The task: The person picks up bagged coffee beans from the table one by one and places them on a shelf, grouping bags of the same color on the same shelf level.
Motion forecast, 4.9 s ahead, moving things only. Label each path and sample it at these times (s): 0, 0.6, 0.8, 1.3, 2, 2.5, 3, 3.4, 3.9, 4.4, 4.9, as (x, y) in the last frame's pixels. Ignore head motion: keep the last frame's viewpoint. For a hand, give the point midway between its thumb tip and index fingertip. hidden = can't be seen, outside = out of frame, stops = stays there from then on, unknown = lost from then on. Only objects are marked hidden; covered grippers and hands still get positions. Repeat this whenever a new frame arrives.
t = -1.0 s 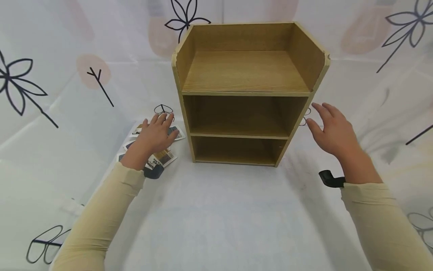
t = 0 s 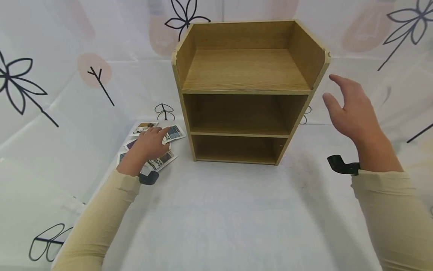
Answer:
left hand: (173, 136) (169, 143) (168, 146) (164, 155) (160, 162) (160, 163) (161, 163) (163, 164) (165, 161) (165, 159) (163, 157)
right hand: (339, 83) (347, 68) (349, 63) (351, 56) (334, 52) (327, 52) stops

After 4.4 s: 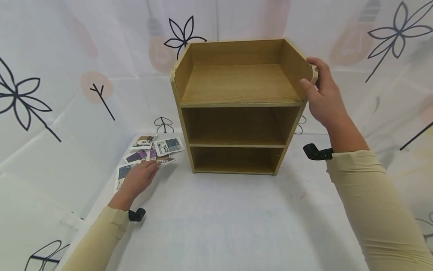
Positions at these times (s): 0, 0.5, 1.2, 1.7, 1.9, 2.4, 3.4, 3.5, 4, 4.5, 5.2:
yellow and white coffee bag: (160, 161) (161, 161) (160, 155) (159, 146) (159, 142) (159, 135) (166, 118) (167, 116) (179, 108) (193, 101) (206, 99)
left hand: (164, 169) (162, 168) (157, 157) (152, 148) (149, 145) (145, 136) (151, 120) (153, 119) (167, 109) (183, 102) (203, 103)

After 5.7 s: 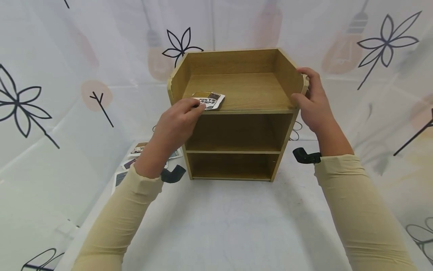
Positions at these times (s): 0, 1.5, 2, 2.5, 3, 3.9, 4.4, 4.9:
yellow and white coffee bag: (207, 101) (209, 92) stops
left hand: (207, 109) (217, 105) (216, 103) (214, 105) (206, 107) (169, 119) (157, 126) (147, 133)

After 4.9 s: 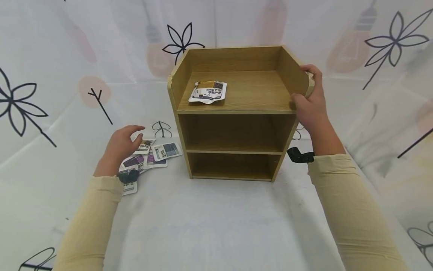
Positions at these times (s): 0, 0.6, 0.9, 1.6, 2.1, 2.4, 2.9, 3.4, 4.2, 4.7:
yellow and white coffee bag: (144, 146) (144, 146) (144, 146) (146, 144) (148, 144) (149, 143) (149, 144) (149, 143) (142, 139) (143, 135)
left hand: (147, 132) (146, 141) (146, 145) (146, 155) (148, 153) (148, 151) (148, 153) (146, 150) (138, 141) (137, 136)

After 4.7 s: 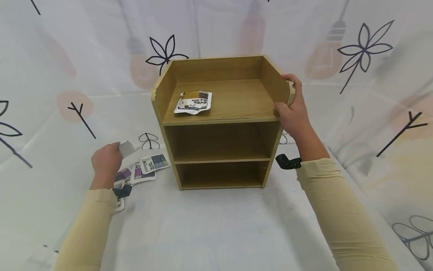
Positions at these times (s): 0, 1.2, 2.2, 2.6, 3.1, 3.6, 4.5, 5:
yellow and white coffee bag: (127, 149) (129, 132) (121, 119) (113, 113) (111, 106) (115, 96) (171, 92) (193, 90)
left hand: (122, 148) (121, 127) (105, 113) (92, 109) (85, 101) (88, 88) (150, 84) (177, 81)

